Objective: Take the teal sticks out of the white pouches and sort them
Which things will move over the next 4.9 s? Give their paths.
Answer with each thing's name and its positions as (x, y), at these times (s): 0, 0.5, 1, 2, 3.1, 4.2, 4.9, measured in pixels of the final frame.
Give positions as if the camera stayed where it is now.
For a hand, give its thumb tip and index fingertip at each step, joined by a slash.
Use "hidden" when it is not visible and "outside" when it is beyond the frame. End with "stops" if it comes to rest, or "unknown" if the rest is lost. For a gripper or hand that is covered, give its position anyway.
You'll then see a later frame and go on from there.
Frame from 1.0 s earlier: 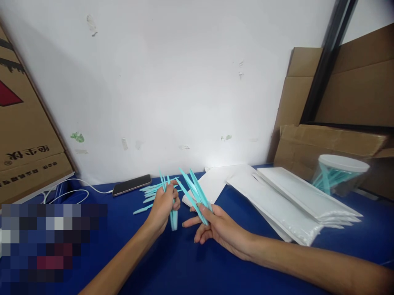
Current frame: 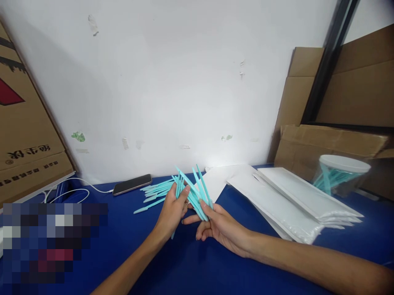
bundle of teal sticks: (192, 195) (191, 197) (188, 207) (183, 199) (172, 191) (205, 209) (210, 206)
white padded pouch: (214, 184) (214, 184) (214, 184) (214, 184) (205, 188) (200, 216) (200, 216)
left hand: (191, 184)/(189, 188) (190, 185)/(188, 187) (200, 190)/(193, 204) (199, 192)/(193, 209) (186, 181)/(182, 199) (210, 214)/(210, 222) (194, 210)/(202, 203)
right hand: (200, 199)/(192, 209) (198, 203)/(192, 215) (191, 214)/(188, 221) (199, 205)/(195, 195) (199, 220)/(192, 209) (197, 209)/(198, 216) (204, 198)/(209, 205)

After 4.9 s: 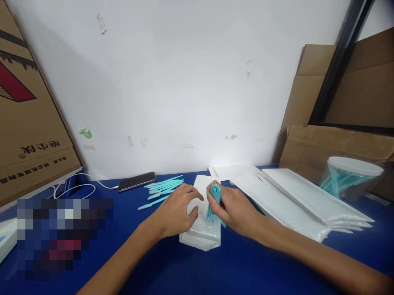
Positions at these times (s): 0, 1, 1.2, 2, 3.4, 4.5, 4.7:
bundle of teal sticks: (214, 205) (238, 202) (237, 204) (213, 203) (241, 174) hidden hidden
white padded pouch: (203, 215) (209, 196) (208, 195) (201, 181) (199, 189) (203, 229) (208, 236)
left hand: (198, 209)/(206, 202) (205, 200)/(208, 200) (204, 195)/(206, 195) (196, 190)/(203, 183) (191, 199)/(198, 175) (197, 184)/(200, 183) (206, 196)/(204, 203)
right hand: (208, 196)/(212, 203) (230, 194)/(229, 204) (227, 196)/(228, 208) (214, 196)/(197, 194) (228, 179)/(218, 167) (210, 186)/(203, 182) (214, 179)/(214, 183)

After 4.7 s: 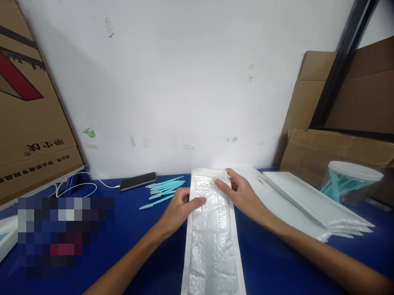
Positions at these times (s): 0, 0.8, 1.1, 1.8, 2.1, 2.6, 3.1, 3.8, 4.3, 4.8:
bundle of teal sticks: (164, 189) (164, 189) (164, 189) (164, 189) (164, 189) (164, 189) (169, 188) (171, 188) (176, 189) (183, 188)
white padded pouch: (212, 236) (203, 240) (202, 246) (245, 244) (244, 250) (246, 251) (250, 229) stops
left hand: (208, 197)/(206, 204) (186, 183)/(189, 185) (206, 195)/(205, 198) (211, 207)/(216, 208) (221, 226)/(221, 214) (191, 199)/(194, 200) (173, 197)/(169, 179) (176, 191)/(170, 191) (176, 192)/(173, 192) (181, 195)/(180, 194)
right hand: (217, 180)/(217, 184) (222, 186)/(212, 181) (217, 199)/(214, 198) (227, 188)/(228, 194) (223, 197)/(216, 194) (227, 251)/(234, 227) (226, 216)/(228, 204) (210, 202)/(209, 202) (210, 203)/(209, 204) (211, 198)/(209, 200)

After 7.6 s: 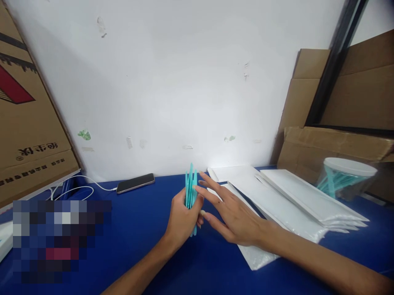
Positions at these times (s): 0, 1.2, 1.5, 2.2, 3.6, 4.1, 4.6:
bundle of teal sticks: (191, 199) (200, 205) (202, 206) (201, 204) (200, 206) hidden hidden
left hand: (205, 191)/(201, 198) (216, 209)/(208, 219) (211, 216)/(208, 220) (214, 206)/(207, 224) (217, 210)/(214, 217) unknown
right hand: (207, 215)/(195, 188) (212, 220)/(198, 193) (214, 219)/(200, 194) (215, 208)/(200, 188) (209, 224)/(194, 199) (209, 215)/(193, 200) (211, 207)/(195, 190)

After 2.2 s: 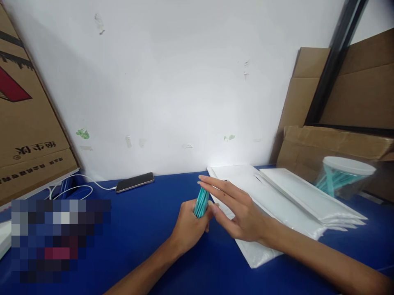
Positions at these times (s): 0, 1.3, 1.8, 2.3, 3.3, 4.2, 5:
bundle of teal sticks: (201, 203) (201, 205) hidden hidden (204, 204) (202, 203) (150, 180)
white padded pouch: (231, 172) (231, 172) (231, 172) (231, 172) (231, 171) (225, 159) (198, 177)
left hand: (214, 205)/(207, 222) (217, 209)/(215, 216) unknown
right hand: (216, 207)/(201, 187) (210, 222)/(194, 197) (209, 214)/(193, 199) (211, 206)/(196, 189) (235, 172)/(244, 164) (241, 148)/(246, 147) (228, 162)/(226, 166)

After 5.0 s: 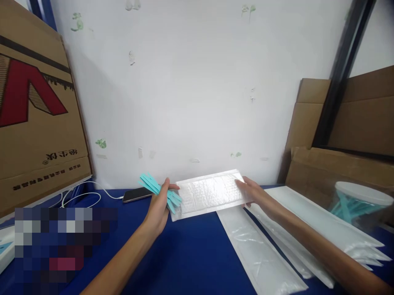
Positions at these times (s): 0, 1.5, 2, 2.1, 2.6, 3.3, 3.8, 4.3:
bundle of teal sticks: (161, 193) (206, 207) (227, 228) (229, 229) (239, 206) (241, 199) (244, 188) (247, 200)
white padded pouch: (208, 194) (159, 238) (159, 238) (159, 238) (162, 238) (171, 225) (180, 210) (194, 215)
left hand: (171, 178)/(177, 189) (210, 211)/(200, 230) (224, 235)/(224, 245) (225, 236)/(227, 248) (184, 205)/(172, 217) (196, 222)/(188, 199) (199, 209)/(198, 189) (210, 222)/(211, 196)
right hand: (236, 180)/(234, 184) (215, 228)/(209, 203) (215, 212)/(226, 231) (217, 209)/(226, 229) (242, 184)/(242, 204) (245, 180)/(248, 197) (255, 172)/(248, 186) (242, 184)/(241, 200)

